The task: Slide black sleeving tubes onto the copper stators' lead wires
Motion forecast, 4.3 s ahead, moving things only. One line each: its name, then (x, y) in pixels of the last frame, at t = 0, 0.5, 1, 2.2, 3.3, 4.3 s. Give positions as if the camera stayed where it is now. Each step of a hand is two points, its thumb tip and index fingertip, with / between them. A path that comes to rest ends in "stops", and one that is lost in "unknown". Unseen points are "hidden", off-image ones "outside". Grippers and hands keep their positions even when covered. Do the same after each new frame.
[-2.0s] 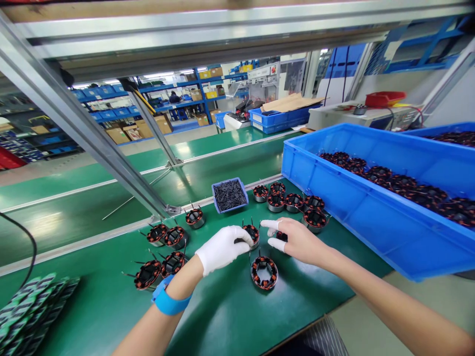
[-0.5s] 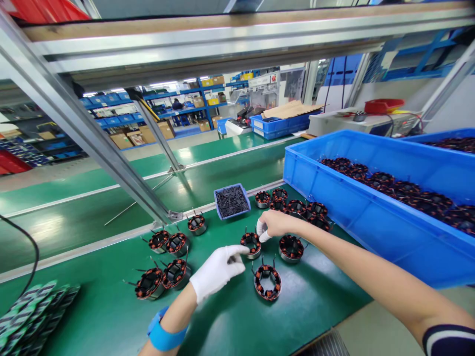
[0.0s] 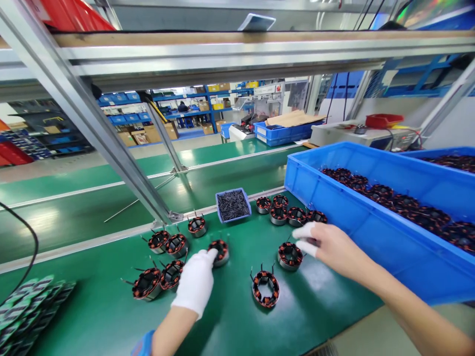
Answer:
copper-wound stator: (218, 252) (193, 251) stops
copper-wound stator: (265, 289) (258, 291) (199, 273) stops
copper-wound stator: (290, 256) (288, 256) (235, 262) stops
left hand: (208, 261)/(216, 250) (236, 304)/(250, 292) (207, 250)/(213, 233) (232, 233)/(237, 221) (235, 235)/(244, 221) (234, 243)/(242, 225)
right hand: (299, 244)/(292, 241) (297, 271)/(290, 258) (254, 230)/(247, 224) (242, 201)/(238, 200) (250, 242)/(241, 245) (249, 245)/(238, 244)

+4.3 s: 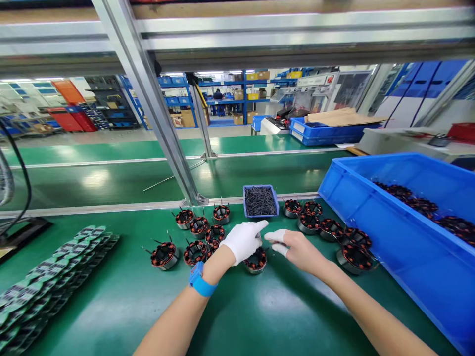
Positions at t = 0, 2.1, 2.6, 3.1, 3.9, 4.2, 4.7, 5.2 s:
copper-wound stator: (255, 260) hidden (257, 252) (256, 252) (255, 251) (244, 240) (228, 227) (228, 227)
copper-wound stator: (309, 222) (309, 222) (309, 222) (309, 222) (309, 222) (309, 222) (307, 227) (275, 265)

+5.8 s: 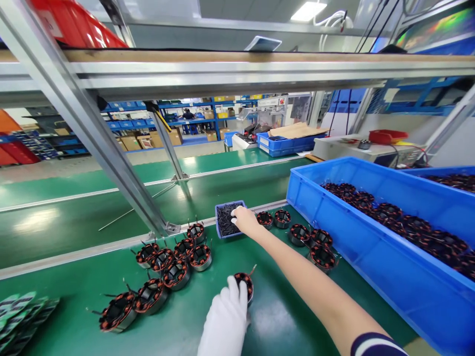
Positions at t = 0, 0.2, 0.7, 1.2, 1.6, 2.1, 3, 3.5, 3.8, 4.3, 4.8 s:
copper-wound stator: (241, 289) (239, 305) (239, 318) (235, 321) (236, 322) (235, 322) (235, 321) (237, 322) (237, 321) (237, 323) (238, 315)
black sleeving tube: hidden hidden hidden (239, 273) (239, 274) (239, 277) (240, 289) hidden hidden hidden hidden
left hand: (237, 314)/(242, 284) (244, 323)/(240, 317) (245, 297)/(246, 297) (243, 310)/(247, 298) (243, 312)/(247, 298) (244, 309)/(244, 308) (243, 310)/(241, 310) outside/(237, 289) (245, 347)/(224, 281) (246, 349)/(220, 280) (246, 332)/(224, 280)
right hand: (231, 220)/(234, 216) (233, 218)/(236, 217) (246, 225)/(238, 223) (244, 272)/(235, 271) (245, 273)/(235, 272) (238, 281)/(228, 277) (244, 283)/(236, 284) (254, 285)/(254, 292) (241, 287)/(243, 297) (233, 301)/(238, 308) (237, 290)/(233, 297)

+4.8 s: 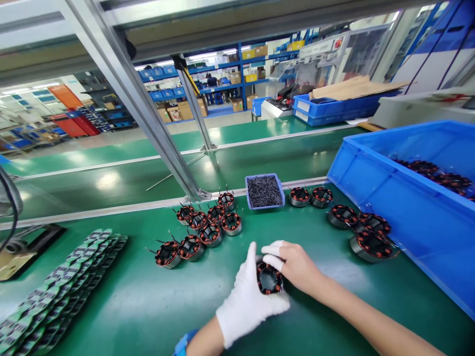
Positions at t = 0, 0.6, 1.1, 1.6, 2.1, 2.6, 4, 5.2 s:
copper-wound stator: (269, 278) (269, 282) (271, 285) (270, 288) (272, 287) (271, 264) (266, 250) (250, 241)
copper-wound stator: (373, 245) (373, 245) (373, 245) (373, 245) (373, 245) (373, 245) (373, 245) (276, 280)
left hand: (277, 294)/(254, 246) (265, 262)/(268, 265) (263, 278)/(269, 279) (268, 270)/(268, 267) (268, 282)/(278, 246) (272, 256)/(269, 260) (265, 235)/(267, 230) (275, 308)/(268, 257)
right hand: (269, 257)/(264, 262) (275, 264)/(267, 267) (275, 266)/(275, 263) (274, 264)/(272, 269) (287, 243)/(283, 247) (285, 244)/(291, 258) (273, 244)/(267, 244) (297, 205)/(286, 200)

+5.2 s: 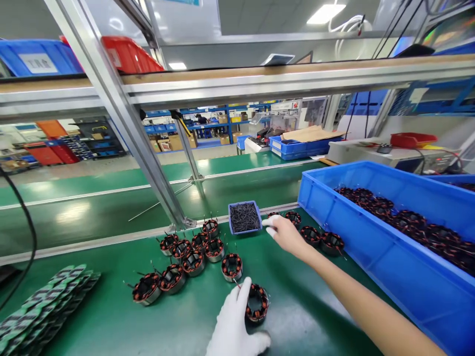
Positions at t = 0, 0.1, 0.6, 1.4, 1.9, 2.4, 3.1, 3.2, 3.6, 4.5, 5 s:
left hand: (256, 334)/(248, 280) (263, 328)/(253, 277) (243, 288)/(254, 278) (269, 314)/(264, 284) (267, 311)/(267, 286) (267, 312)/(267, 283) (267, 314)/(267, 279) (267, 315)/(267, 279) (268, 321)/(258, 274) (269, 325)/(251, 266) (275, 325)/(252, 269)
right hand: (271, 228)/(263, 224) (260, 217)/(254, 215) (247, 215)/(250, 215) (274, 244)/(266, 242) (268, 266)/(267, 264) (262, 271)/(266, 274) (272, 261)/(270, 266) (274, 266)/(266, 261) (273, 277)/(279, 285) (263, 283)/(268, 290) (274, 290)/(272, 302)

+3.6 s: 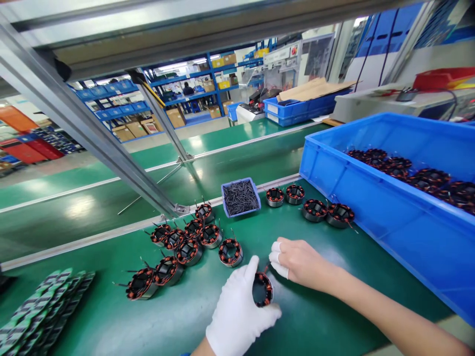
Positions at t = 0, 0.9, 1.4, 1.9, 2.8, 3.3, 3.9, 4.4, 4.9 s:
copper-wound stator: (260, 291) (262, 289) (266, 290) (264, 296) (271, 300) (271, 299) (275, 306) stops
left hand: (271, 308)/(257, 259) (273, 310)/(249, 252) (278, 310)/(251, 255) (260, 269)/(263, 272) (259, 280)/(266, 285) (259, 276)/(265, 280) (258, 298)/(268, 285) (269, 283)/(272, 285) (273, 347)/(296, 290)
right hand: (274, 262)/(282, 269) (264, 270)/(270, 276) (276, 274)/(275, 286) (272, 277)/(263, 278) (274, 277)/(264, 280) (272, 274)/(267, 285) (273, 279)/(267, 287) (275, 281)/(266, 285) (310, 258)/(302, 255)

